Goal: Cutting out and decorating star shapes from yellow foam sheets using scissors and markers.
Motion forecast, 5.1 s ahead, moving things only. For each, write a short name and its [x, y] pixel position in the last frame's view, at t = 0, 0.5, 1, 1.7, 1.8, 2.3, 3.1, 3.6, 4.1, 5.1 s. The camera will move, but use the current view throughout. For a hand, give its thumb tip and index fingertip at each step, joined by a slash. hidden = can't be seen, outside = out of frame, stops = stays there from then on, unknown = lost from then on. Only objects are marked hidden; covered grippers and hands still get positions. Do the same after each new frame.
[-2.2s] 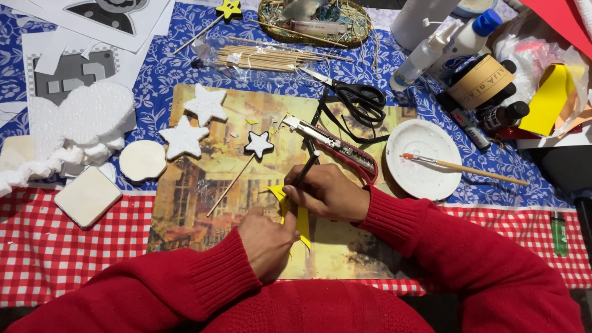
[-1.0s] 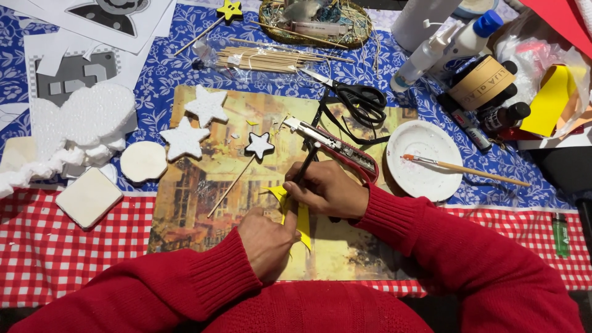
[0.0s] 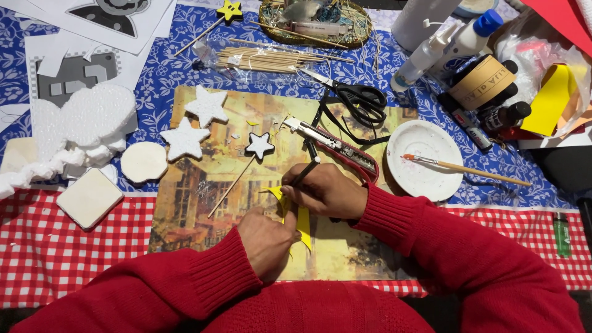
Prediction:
black pencil: [302, 176] [302, 174] [305, 168] [305, 167] [321, 162] [394, 165] [352, 193] [368, 212] stops
small yellow foam star cutout with eyes: [287, 203] [287, 203] [287, 203] [288, 202] [290, 201] [311, 200] [316, 206] [315, 205] [318, 201] [368, 217]
left hand: [292, 241]/[282, 227] [295, 240]/[283, 227] [294, 241]/[285, 221] [293, 240]/[288, 214] [291, 239]/[289, 216] [302, 232]/[308, 203] [305, 222]/[306, 202] [292, 204]/[304, 203] [299, 206]/[306, 203] [244, 214]/[252, 222]
right hand: [286, 192]/[286, 188] [283, 190]/[283, 183] [285, 185]/[285, 182] [288, 183]/[288, 180] [298, 178]/[296, 174] [364, 158]/[363, 142] [340, 193]/[344, 172] [384, 222]/[365, 206] [374, 217]/[365, 203] [392, 228]/[385, 224]

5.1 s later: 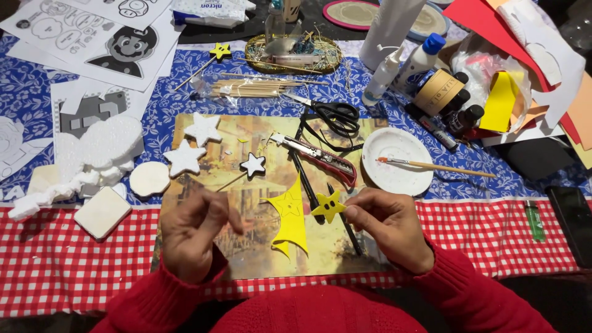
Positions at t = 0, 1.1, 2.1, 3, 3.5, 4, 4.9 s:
small yellow foam star cutout with eyes: [328, 205] [300, 205] [330, 26] [466, 119] [514, 170] [493, 151] [295, 228]
left hand: [219, 205]/[227, 212] [294, 268]/[293, 252] [280, 254]/[273, 242] [274, 245]/[272, 239] [278, 241]/[274, 236] [277, 241]/[273, 236] [295, 237]/[289, 211]
right hand: [349, 212]/[344, 211] [312, 218]/[309, 204] [343, 20]/[344, 18] [485, 125]/[493, 117] [529, 181]/[537, 176] [506, 157]/[513, 154] [304, 243]/[304, 231]

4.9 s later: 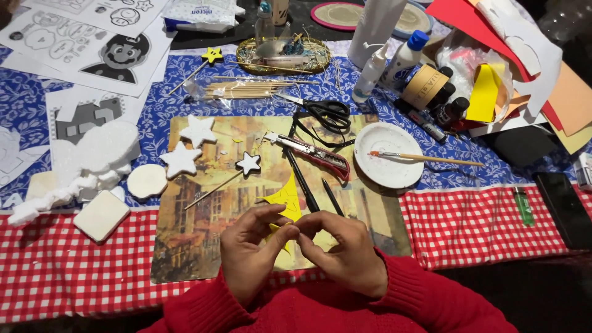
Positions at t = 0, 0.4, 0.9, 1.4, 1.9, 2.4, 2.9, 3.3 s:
small yellow foam star cutout with eyes: [292, 223] [290, 223] [287, 223] [258, 222] [281, 226] [284, 227] [312, 206] [295, 220]
left hand: [293, 232]/[285, 207] [291, 224]/[279, 199] [297, 225]/[288, 211] [215, 190]/[259, 168] [206, 190]/[269, 153] [223, 182]/[293, 158] [222, 244]/[237, 258] [288, 221]/[278, 226]
right hand: [301, 237]/[300, 225] [300, 235]/[304, 223] [295, 231]/[293, 219] [280, 264]/[268, 226] [289, 241]/[283, 212] [308, 240]/[290, 229] [334, 195]/[312, 196] [309, 205]/[291, 210]

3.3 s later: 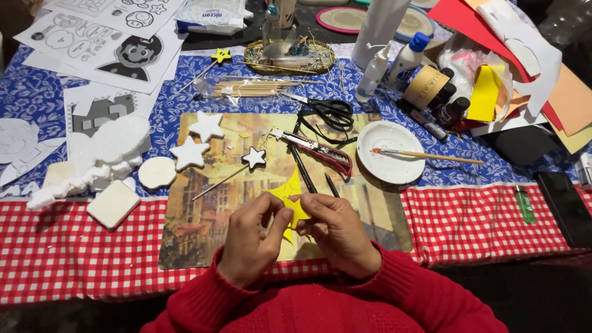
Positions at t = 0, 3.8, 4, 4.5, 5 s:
right hand: [310, 197]/[292, 202] [440, 287]/[429, 284] [490, 328]/outside [455, 280]/[449, 279] [325, 130]/[325, 126]

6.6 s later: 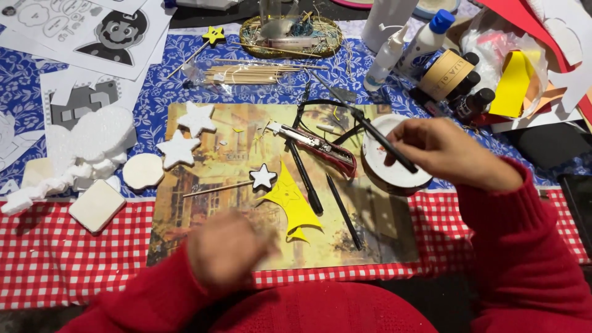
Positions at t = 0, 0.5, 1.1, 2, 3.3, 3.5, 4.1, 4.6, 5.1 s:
yellow foam sheet scrap: [292, 203] [292, 203] [292, 203] [341, 170] [315, 227] stops
black-handled scissors: [372, 130] [388, 144] [304, 225] [436, 148] [357, 156] [354, 155] [347, 154] [362, 151] [349, 154]
black-edged yellow and white star on a skewer: [263, 177] [249, 160] [249, 170] [290, 222] [299, 204] stops
thin black foam strips: [328, 111] [332, 119] [331, 157] [311, 152] stops
left hand: [277, 239]/[271, 232] [230, 183]/[229, 184] [236, 200]/[242, 205] [262, 258]/[263, 257] [284, 232]/[285, 230] [273, 211]/[274, 190] [284, 204]/[288, 192] [287, 211]/[289, 196] [290, 213]/[294, 199]
right hand: [392, 151]/[389, 151] [388, 191]/[388, 175] [317, 237]/[324, 225] [385, 178]/[396, 169] [318, 209]/[331, 189] [318, 209]/[331, 190] [315, 210]/[327, 191] [318, 201]/[329, 176] [311, 203]/[317, 163]

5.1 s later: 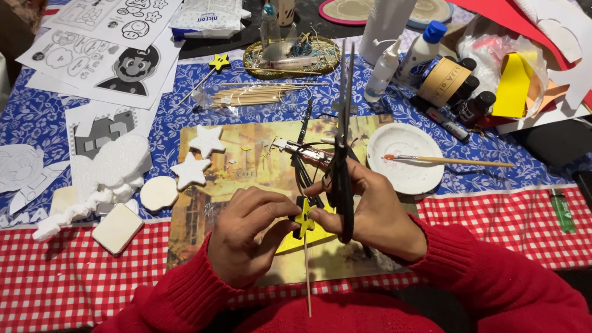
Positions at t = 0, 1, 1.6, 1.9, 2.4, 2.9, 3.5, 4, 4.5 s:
black-handled scissors: [341, 165] [396, 181] [338, 236] [331, 226] [383, 191] [360, 168] [347, 149] [331, 206] [358, 170]
black-edged yellow and white star on a skewer: [303, 218] [310, 247] [306, 223] [305, 223] [308, 239] [299, 255] [291, 216] [296, 216] [296, 212]
left hand: [294, 226]/[296, 211] [294, 261]/[294, 240] [298, 234]/[295, 218] [298, 231]/[296, 216] [290, 245]/[294, 227] [278, 259]/[283, 242] [276, 223]/[280, 207] [287, 222]/[287, 209] [280, 217]/[285, 202]
right hand: [314, 215]/[318, 176] [357, 216]/[362, 203] [319, 238]/[332, 228] [315, 227]/[325, 215] [342, 213]/[352, 203] [346, 191]/[348, 180] [326, 180]/[330, 162] [308, 220]/[327, 196] [320, 197]/[334, 181]

